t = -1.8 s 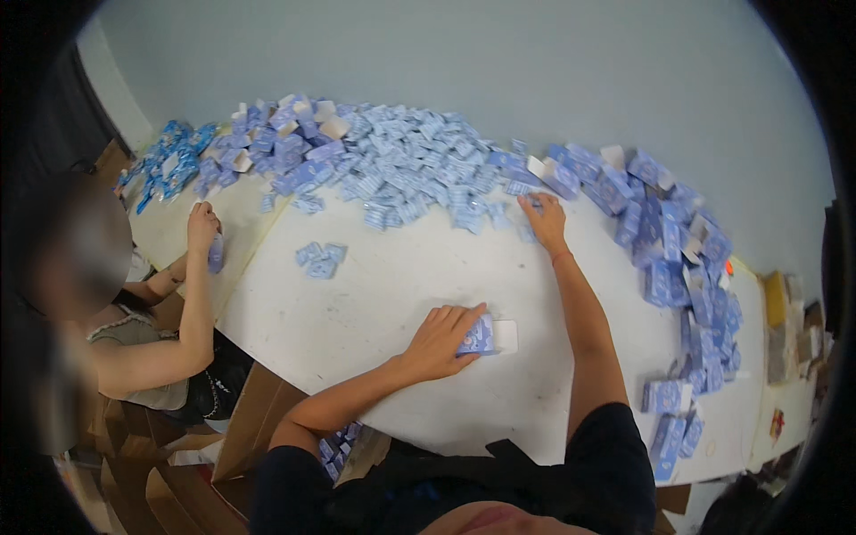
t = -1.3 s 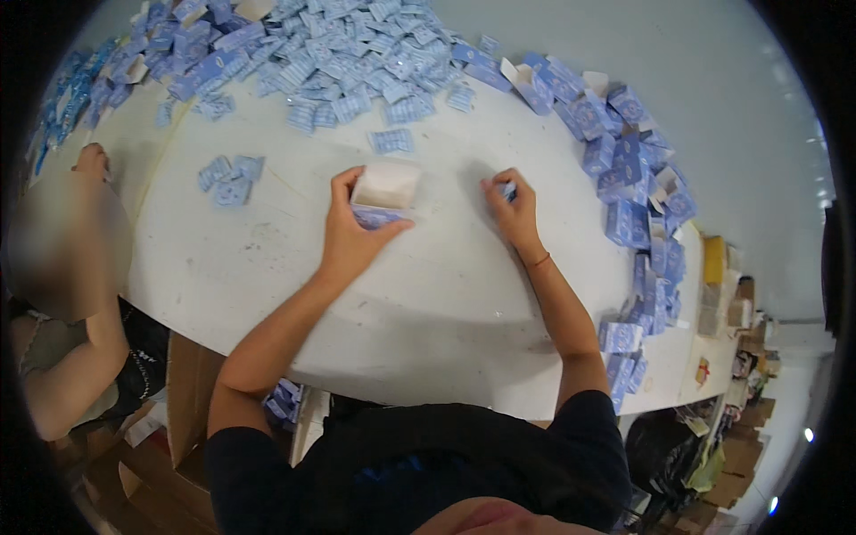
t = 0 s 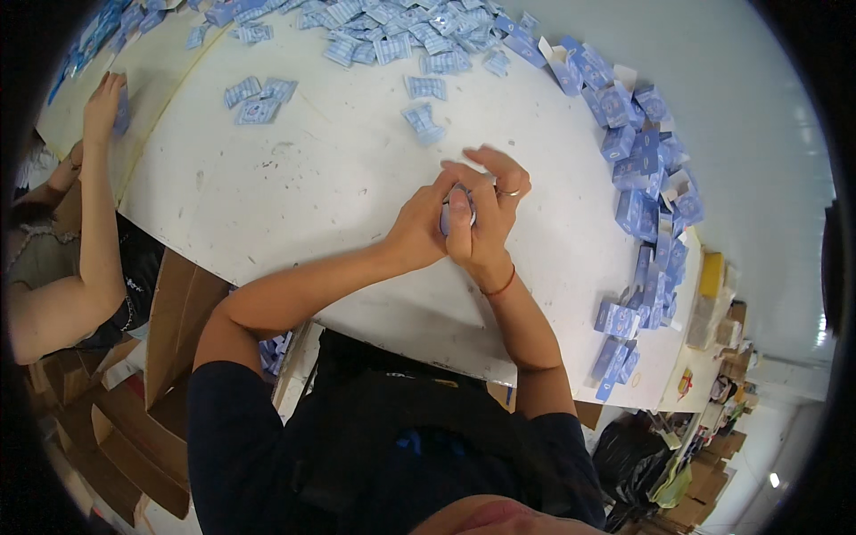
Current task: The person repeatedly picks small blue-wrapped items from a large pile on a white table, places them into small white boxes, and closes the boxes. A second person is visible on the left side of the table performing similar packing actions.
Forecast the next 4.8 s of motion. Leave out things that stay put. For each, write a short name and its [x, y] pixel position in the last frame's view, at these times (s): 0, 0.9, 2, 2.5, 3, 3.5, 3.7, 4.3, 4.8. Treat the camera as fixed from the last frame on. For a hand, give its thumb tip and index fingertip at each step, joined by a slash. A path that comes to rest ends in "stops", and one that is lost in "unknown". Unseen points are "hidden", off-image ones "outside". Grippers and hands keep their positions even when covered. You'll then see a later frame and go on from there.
small blue carton with white flap: [455, 215] [412, 181] [445, 215] [442, 217] [440, 229] [437, 231] [431, 234] [422, 225] hidden
small blue carton with white flap: [617, 318] [617, 318] [617, 318] [617, 318] [617, 318] [617, 318] [617, 318] [617, 318] [607, 300]
bunch of light blue packets: [457, 210] [412, 183] hidden hidden hidden hidden hidden hidden hidden
pair of light blue packets: [423, 123] [474, 150] [446, 210] [444, 216] hidden hidden hidden hidden hidden
left hand: [475, 220]/[472, 182] [420, 203]/[407, 166] [436, 211]/[441, 199] [445, 212]/[445, 197] [419, 224]/[442, 207] [422, 249]/[430, 229] [416, 251]/[426, 235] [413, 244]/[422, 219] [252, 324]/[252, 264]
right hand: [448, 196]/[455, 157] [452, 167]/[458, 150] [468, 213]/[456, 191] [466, 213]/[454, 179] [458, 235]/[446, 224] [450, 244]/[443, 219] [450, 251]/[440, 230] [436, 258]/[439, 237] [600, 303]/[629, 293]

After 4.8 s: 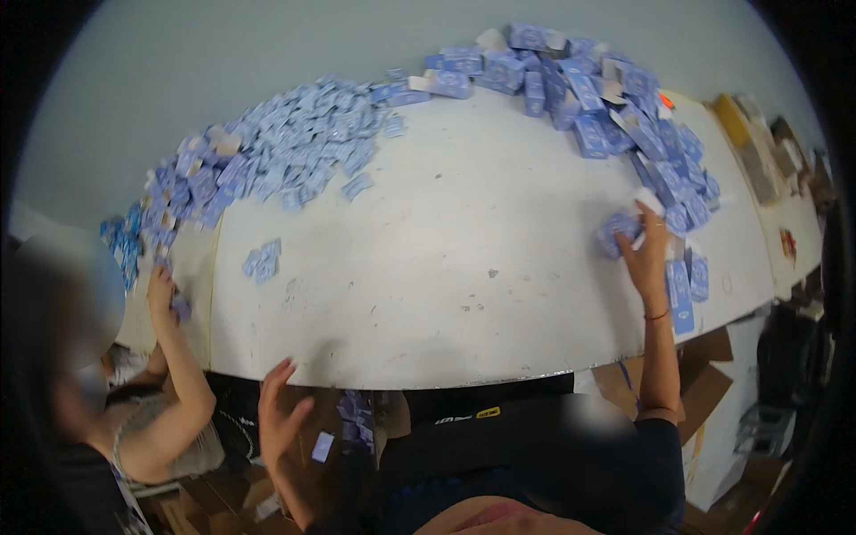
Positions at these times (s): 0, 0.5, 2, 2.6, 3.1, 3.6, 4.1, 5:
small blue carton with white flap: [619, 233] [299, 272] [353, 343] [361, 332] [428, 298] [426, 318] [414, 304] [426, 312]
bunch of light blue packets: hidden hidden [410, 268] [396, 266] [421, 300] hidden hidden [424, 307]
left hand: [316, 403]/[298, 363] [297, 262]/[292, 261] [359, 342]/[326, 325] [384, 324]/[354, 319] [450, 299]/[419, 284] [444, 309]/[420, 273] [430, 294]/[424, 279] [416, 309]/[422, 289]
right hand: [616, 240]/[634, 209] [413, 148]/[412, 134] [426, 275]/[408, 261] [396, 269]/[388, 259] [413, 287]/[418, 281] [410, 303]/[387, 270] [384, 339]/[364, 259] [450, 312]/[435, 306]

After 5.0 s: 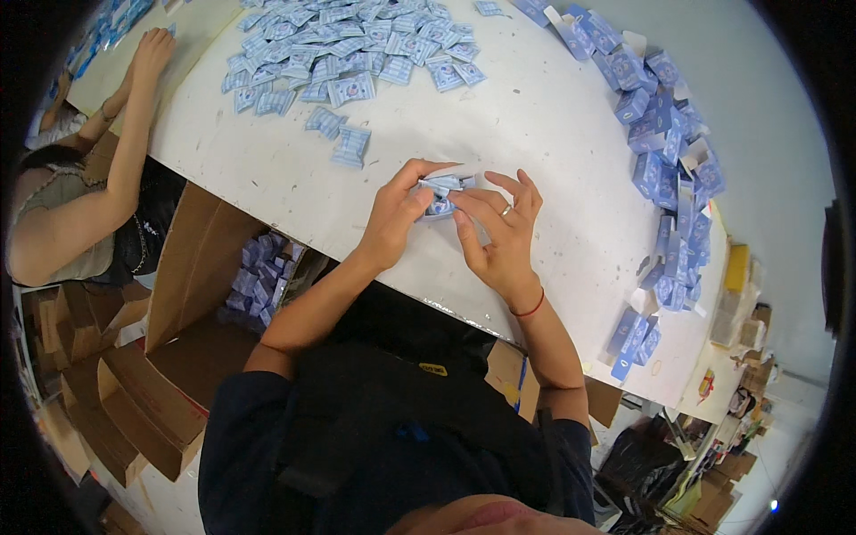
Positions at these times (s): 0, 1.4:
left hand: [435, 189]/[452, 173] [444, 217]/[453, 188]

